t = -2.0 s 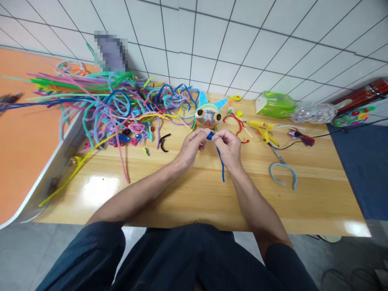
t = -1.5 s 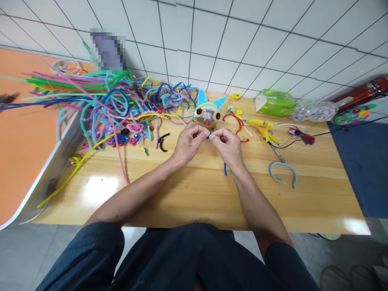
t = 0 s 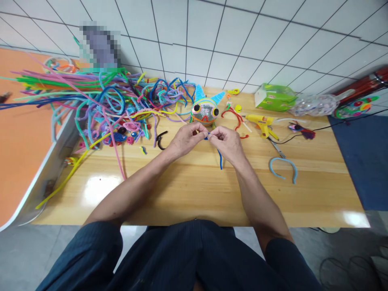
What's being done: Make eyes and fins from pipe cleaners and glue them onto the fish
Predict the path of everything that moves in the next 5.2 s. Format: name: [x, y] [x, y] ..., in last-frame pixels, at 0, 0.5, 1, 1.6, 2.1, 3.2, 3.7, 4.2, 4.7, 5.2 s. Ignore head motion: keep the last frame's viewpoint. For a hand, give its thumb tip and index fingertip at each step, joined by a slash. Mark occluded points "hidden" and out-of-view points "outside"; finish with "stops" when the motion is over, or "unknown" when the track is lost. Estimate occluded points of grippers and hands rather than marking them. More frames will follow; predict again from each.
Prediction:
dark blue pipe cleaner with coiled end: [219, 154] [218, 139] [222, 136] [212, 138] [204, 144] [216, 148] [214, 152] [203, 154] stops
left hand: [207, 133]/[206, 136] [206, 128]/[202, 133] [202, 126]/[199, 129] [203, 126]/[200, 131] [203, 127]/[197, 132] [205, 136]/[205, 139] [202, 141]/[201, 143] [143, 112]/[144, 117] [145, 98]/[149, 89] [139, 100]/[145, 99]
right hand: [209, 136]/[210, 139] [218, 127]/[216, 132] [220, 132]/[220, 139] [208, 140]/[208, 144] [199, 143]/[204, 149] [209, 139]/[208, 141] [206, 143]/[205, 146] [206, 139]/[207, 141] [196, 145]/[197, 148] [161, 108]/[161, 115]

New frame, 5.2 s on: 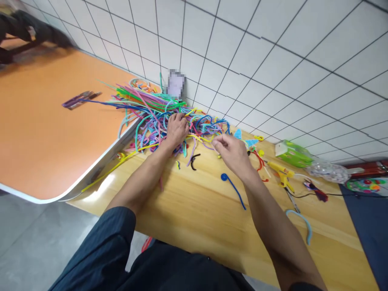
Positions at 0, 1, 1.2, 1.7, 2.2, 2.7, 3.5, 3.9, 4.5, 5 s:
light purple pipe cleaner: hidden [192, 113] [211, 122] [243, 163] [232, 220] [241, 226] [235, 183] [242, 182] [243, 187] [242, 193]
left hand: [187, 124]/[190, 123] [185, 126]/[186, 119] [184, 126]/[184, 118] [207, 128]/[209, 126] [244, 199]/[234, 207] [245, 193]/[241, 200] [242, 168]/[232, 180] [248, 184]/[233, 194] [250, 189]/[237, 200] [249, 181]/[244, 176]
right hand: [215, 141]/[212, 145] [199, 109]/[199, 110] [235, 119]/[234, 127] [275, 204]/[267, 203] [260, 229]/[257, 230] [251, 226]/[247, 218] [236, 179]/[234, 183] [244, 176]/[238, 177] [247, 174]/[241, 179] [245, 180]/[244, 189]

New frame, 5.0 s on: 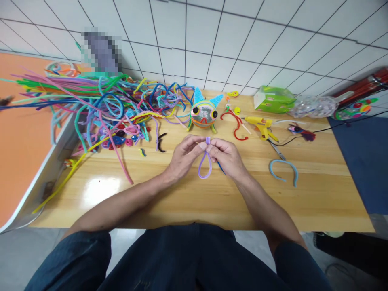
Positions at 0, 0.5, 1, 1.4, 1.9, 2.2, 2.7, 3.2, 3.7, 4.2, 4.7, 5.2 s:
light purple pipe cleaner: [206, 160] [203, 163] [205, 162] [207, 158] [219, 146] [219, 149] [212, 144] [214, 143] [215, 152] [208, 151] [208, 144] [210, 152]
left hand: [207, 145]/[208, 141] [209, 144]/[209, 145] [209, 144]/[209, 147] [216, 151]/[210, 154] [214, 161]/[211, 172] [210, 153]/[217, 158] [213, 150]/[211, 159] [213, 152]/[211, 161] [212, 156]/[209, 162] [203, 152]/[198, 159] [205, 142]/[205, 139] [203, 138]/[204, 139]
right hand: [204, 145]/[211, 155] [202, 150]/[210, 160] [201, 150]/[209, 160] [205, 144]/[207, 151] [222, 132]/[220, 137] [220, 133]/[221, 137] [212, 137]/[211, 142] [214, 134]/[216, 139] [216, 149]/[212, 151] [215, 148]/[215, 155] [212, 147]/[208, 151] [206, 153]/[207, 157]

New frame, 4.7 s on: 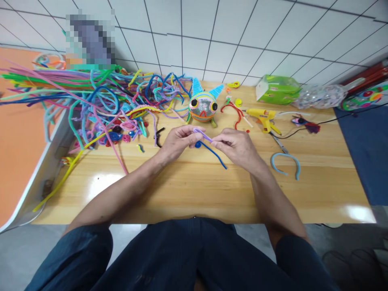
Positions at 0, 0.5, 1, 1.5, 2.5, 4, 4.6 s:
light purple pipe cleaner: [207, 138] [210, 147] [217, 142] [216, 149] [216, 152] [212, 148] [209, 148]
left hand: [204, 136]/[205, 134] [202, 132]/[203, 133] [209, 149]/[209, 148] [216, 170]/[222, 164] [213, 172]/[216, 166] [199, 148]/[198, 141] [197, 142]/[198, 144]
right hand: [211, 141]/[208, 145] [205, 148]/[207, 152] [215, 144]/[217, 148] [218, 149]/[214, 151] [216, 153]/[212, 153] stops

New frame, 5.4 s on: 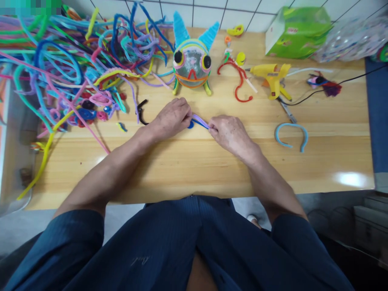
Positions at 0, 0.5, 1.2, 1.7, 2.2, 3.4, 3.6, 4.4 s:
dark blue pipe cleaner with coiled end: [199, 123] [207, 113] [229, 110] [230, 109] [231, 110] outside outside [148, 41]
light purple pipe cleaner: [203, 122] [199, 111] stops
clear ball fish with blue fins: [192, 61] [192, 61] [192, 61] [192, 61] [192, 61] [161, 30] [154, 38] [161, 37]
pliers with green and yellow handles: [176, 86] [176, 86] [176, 86] [176, 86] [176, 86] [176, 86] [176, 86] [221, 70]
left hand: [187, 118]/[189, 120] [185, 113]/[185, 113] [203, 128]/[199, 129] [204, 123]/[201, 124] [203, 125]/[200, 128] [142, 47]/[142, 55] [137, 53]/[134, 61] [163, 89]/[164, 94]
right hand: [212, 127]/[208, 131] [216, 121]/[215, 110] [204, 116]/[202, 122] [206, 112]/[205, 119] [204, 114]/[203, 119] [173, 58]/[177, 31] [166, 61]/[168, 44] [240, 75]/[239, 71]

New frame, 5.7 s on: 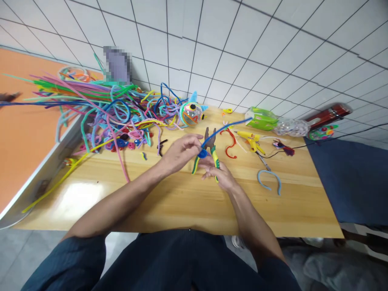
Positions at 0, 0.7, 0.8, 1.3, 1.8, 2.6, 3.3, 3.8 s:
dark blue pipe cleaner with coiled end: [219, 131] [206, 121] [202, 124] [213, 132] [216, 138] [210, 138] [207, 136] [205, 126]
pliers with green and yellow handles: [208, 149] [204, 155] [204, 155] [206, 156] [205, 155] [205, 157] [203, 155] [213, 155]
left hand: [201, 149]/[199, 153] [188, 143]/[190, 149] [187, 142]/[190, 148] [189, 143]/[191, 147] [189, 147]/[192, 152] [191, 147]/[194, 152] [190, 145]/[192, 151] [194, 138]/[193, 145]
right hand: [203, 170]/[200, 163] [202, 170]/[198, 162] [203, 170]/[199, 161] [205, 170]/[201, 161] [204, 169]/[199, 160] [203, 168]/[202, 161] [203, 168]/[202, 154] [216, 168]/[212, 159]

